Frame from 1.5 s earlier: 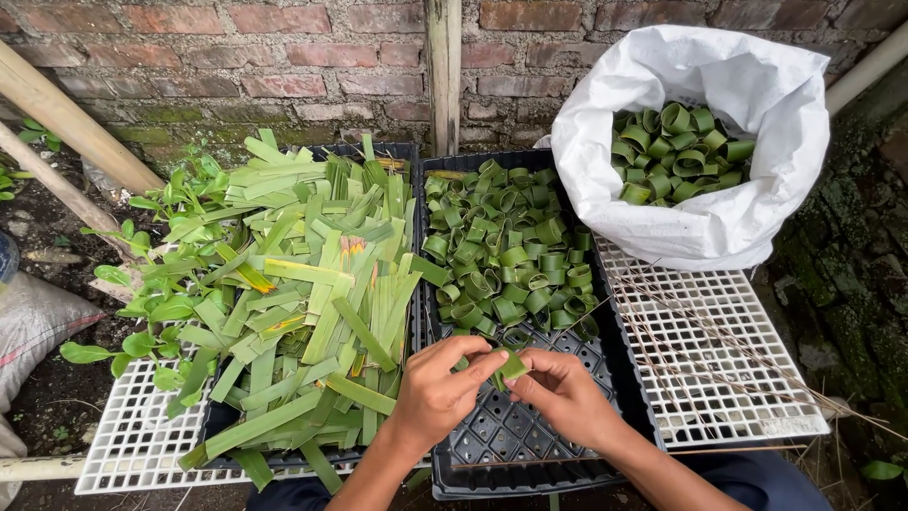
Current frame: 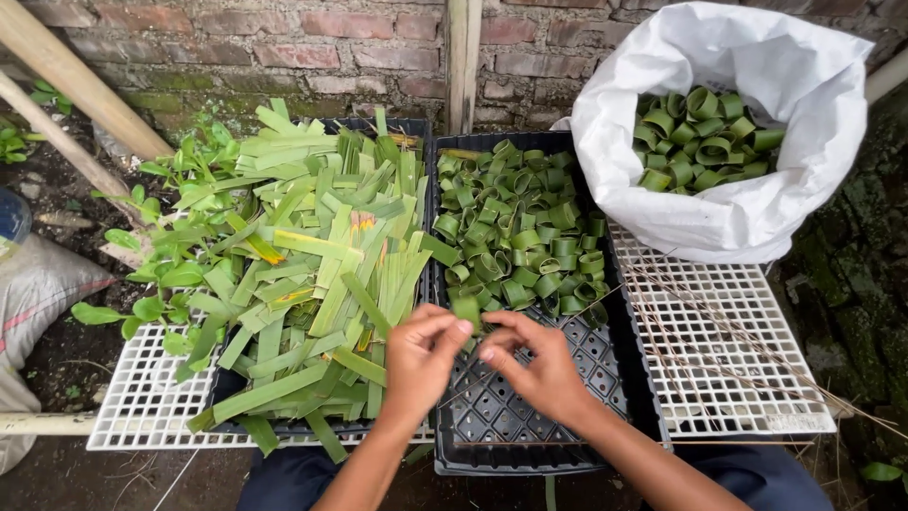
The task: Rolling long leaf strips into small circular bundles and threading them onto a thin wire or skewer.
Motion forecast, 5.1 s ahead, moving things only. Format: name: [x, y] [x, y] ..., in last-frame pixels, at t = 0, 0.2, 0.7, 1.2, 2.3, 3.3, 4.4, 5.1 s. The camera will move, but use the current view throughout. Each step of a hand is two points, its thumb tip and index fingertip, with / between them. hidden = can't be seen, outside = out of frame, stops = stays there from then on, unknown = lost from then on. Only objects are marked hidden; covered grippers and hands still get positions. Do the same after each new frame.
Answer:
green leaf strip: [467, 312] [427, 304] [461, 323] [484, 335] [490, 337] [494, 333] [497, 336] [495, 341]
thin wooden skewer: hidden [591, 442] [623, 383] [635, 372] [622, 383] [621, 383] [639, 379] [628, 361]
left hand: [470, 325]/[474, 325] [429, 319]/[431, 317] [462, 339]/[475, 343] [491, 356]/[498, 361] [489, 351]/[493, 347] [490, 347]/[496, 343] [498, 360]/[493, 334] [492, 360]/[492, 341]
right hand: [480, 350]/[478, 319] [454, 412]/[452, 394] [518, 377]/[513, 379] [512, 355]/[513, 357] [509, 361]/[510, 362] [507, 353]/[503, 356] [513, 356]/[514, 358] [515, 357]/[514, 359]

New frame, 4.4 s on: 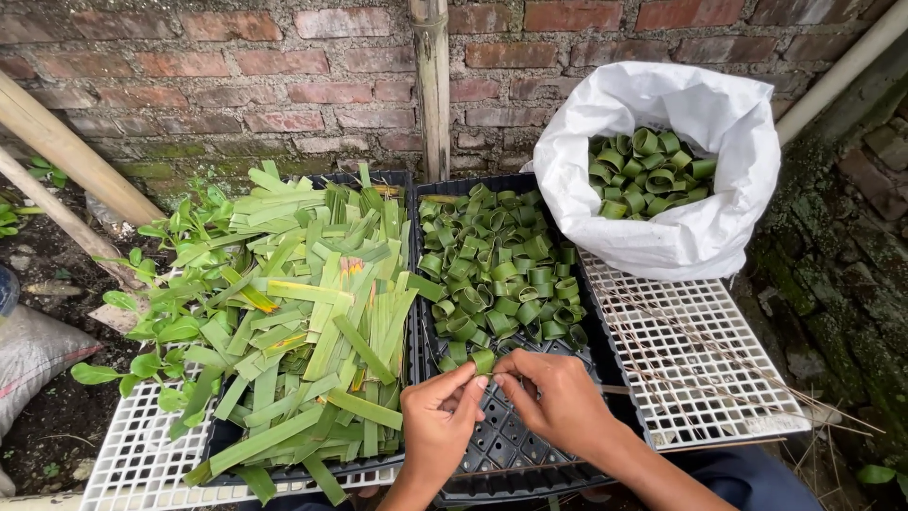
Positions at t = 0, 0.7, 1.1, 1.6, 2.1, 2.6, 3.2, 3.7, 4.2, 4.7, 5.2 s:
green leaf strip: [482, 361] [481, 366] [484, 362] [484, 367] [488, 367] [491, 378] [491, 392] [496, 388] stops
thin wooden skewer: [613, 387] [602, 372] [604, 379] [603, 370] [598, 366] [597, 363] [589, 357] [591, 356] [594, 361] [600, 359] [604, 371]
left hand: [485, 383]/[479, 359] [480, 383]/[479, 366] [481, 385]/[481, 366] [482, 383]/[482, 368] [487, 385]/[487, 371] [485, 387]/[491, 387] [490, 398]/[499, 401] [492, 395]/[504, 392] [494, 399]/[502, 398] [489, 393]/[500, 391] [489, 392]/[498, 391]
right hand: [498, 378]/[500, 380] [500, 378]/[499, 380] [501, 380]/[502, 378] [500, 382]/[500, 383] [495, 384]/[499, 385] [492, 388]/[496, 396] [492, 399]/[496, 407] [495, 397]/[495, 404] [494, 401]/[498, 408] [508, 390]/[508, 386] [508, 393]/[508, 389]

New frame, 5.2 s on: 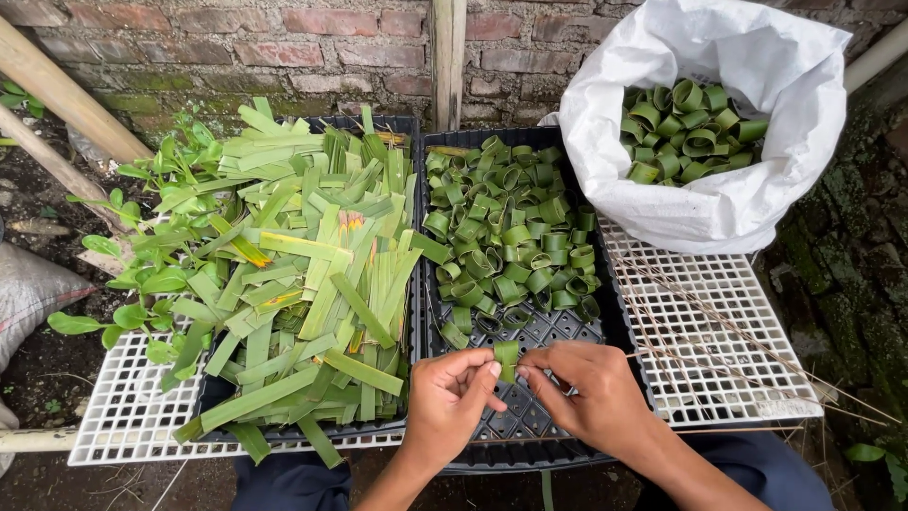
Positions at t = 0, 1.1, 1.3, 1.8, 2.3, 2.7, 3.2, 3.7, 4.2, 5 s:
green leaf strip: [505, 359] [494, 346] [491, 339] hidden hidden hidden hidden hidden hidden hidden
thin wooden skewer: [630, 355] [631, 348] [682, 371] [662, 375] [615, 373] [547, 360] stops
yellow-edged leaf strip: [305, 248] [305, 248] [305, 248] [305, 248] [305, 248] [305, 248] [305, 248] [305, 248] [328, 234] [418, 287]
light green leaf strip: hidden hidden hidden hidden [322, 243] [322, 243] [345, 258] [355, 264] [382, 248] [382, 248]
pale green leaf strip: [321, 301] [321, 301] [321, 301] [321, 301] [321, 301] [321, 301] [321, 301] [321, 301] [312, 269] [294, 220]
gray-green leaf strip: hidden hidden hidden hidden hidden hidden hidden hidden [247, 198] [264, 240]
left hand: [499, 368]/[508, 367] [493, 358]/[498, 359] [485, 355]/[491, 347] [524, 379]/[524, 350] [481, 357]/[479, 380] [345, 298]/[322, 279] [350, 237]/[338, 215] [357, 313]/[335, 292] [309, 272]/[305, 254] [316, 290]/[327, 273]
right hand: [521, 371]/[520, 367] [520, 360]/[519, 357] [547, 355]/[545, 360] [547, 371]/[543, 378] [514, 372]/[515, 372] [501, 376]/[496, 376] [495, 382]/[489, 379] [494, 388]/[488, 387] [503, 385]/[497, 384] [501, 385]/[498, 386]

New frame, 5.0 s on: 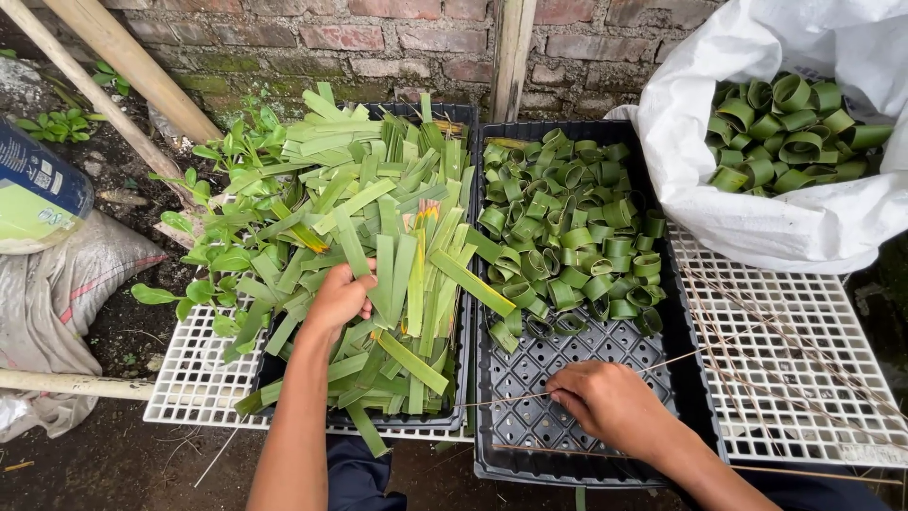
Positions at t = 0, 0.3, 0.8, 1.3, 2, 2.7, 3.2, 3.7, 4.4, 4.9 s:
thin wooden skewer: [603, 380] [602, 379] [605, 379] [607, 369] [683, 359] [690, 353] [689, 354] [686, 353] [683, 351] [667, 358]
gray-green leaf strip: [403, 281] [403, 281] [396, 281] [406, 281] [545, 352] [575, 386] [560, 384] [569, 370] [563, 346] [535, 330]
gray-green leaf strip: [352, 250] [365, 286] stops
left hand: [372, 279]/[382, 263] [353, 270]/[312, 229] [383, 272]/[386, 271] [397, 270]/[387, 240] [535, 351]/[542, 336] [558, 374]/[576, 371] [551, 378]/[566, 380] [566, 383]/[565, 382] [564, 368]/[562, 365] [538, 348]/[539, 336]
right hand: [554, 394]/[551, 396] [552, 396]/[549, 394] [555, 394]/[553, 396] [547, 385]/[539, 358] [557, 398]/[548, 385] [560, 389]/[557, 405] [566, 396]/[549, 403] [575, 378]/[564, 391] [570, 369]/[565, 370] [541, 346]/[539, 353]

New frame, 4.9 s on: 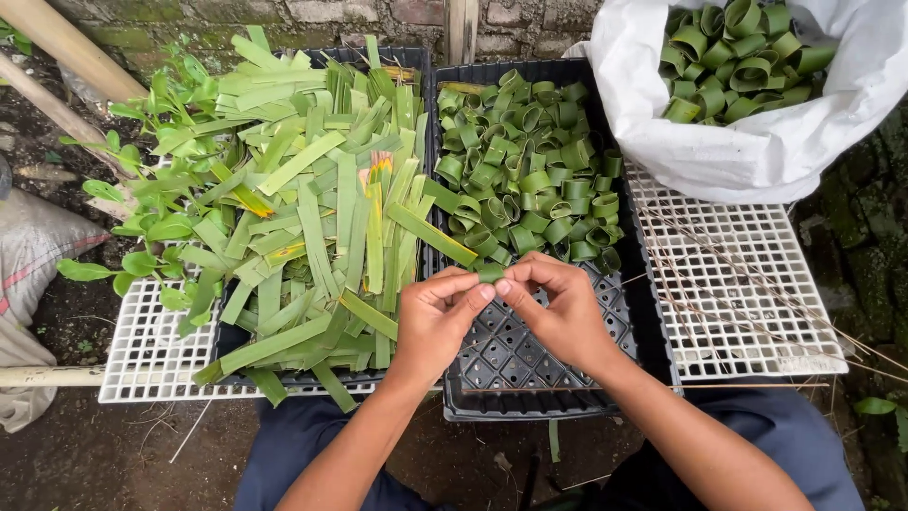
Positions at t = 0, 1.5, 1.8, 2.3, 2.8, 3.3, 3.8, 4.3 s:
thin wooden skewer: [617, 285] [651, 363] [645, 329] [648, 339] [646, 339] [647, 339] [652, 337] [645, 292]
gray-green leaf strip: [490, 270] [479, 287] [479, 282] [483, 286] [480, 288] [484, 292] [488, 288] [496, 291]
left hand: [494, 288]/[494, 275] [486, 306]/[496, 305] [484, 302]/[492, 320] [490, 308]/[496, 302] [488, 307]/[490, 320] [489, 309]/[495, 313] [493, 308]/[498, 297] [496, 315]/[494, 289]
right hand: [496, 284]/[495, 292] [510, 313]/[515, 315] [511, 308]/[505, 304] [512, 313]/[515, 306] [509, 313]/[516, 310] [506, 312]/[513, 310] [512, 310]/[509, 304] [511, 312]/[508, 302]

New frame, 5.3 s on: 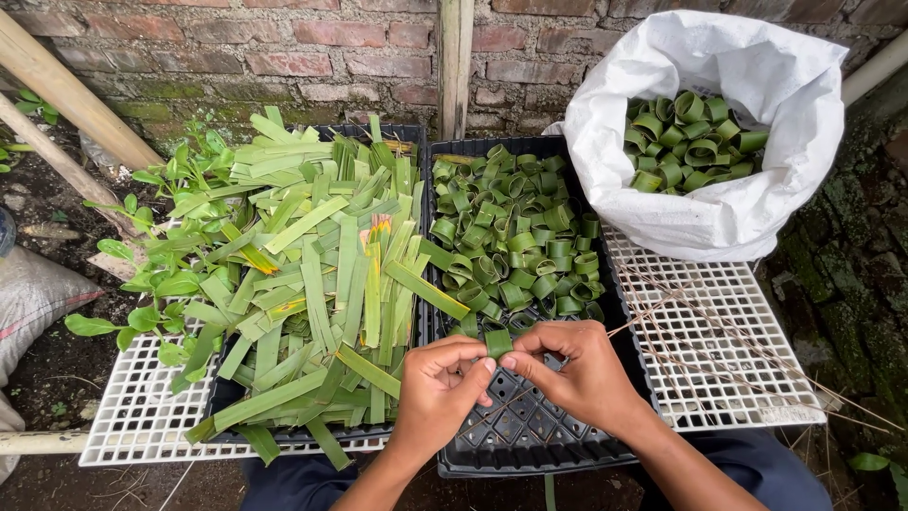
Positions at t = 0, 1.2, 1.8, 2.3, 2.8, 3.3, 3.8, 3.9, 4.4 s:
thin wooden skewer: [619, 329] [619, 322] [625, 335] [631, 340] [632, 338] [636, 358] [627, 344] stops

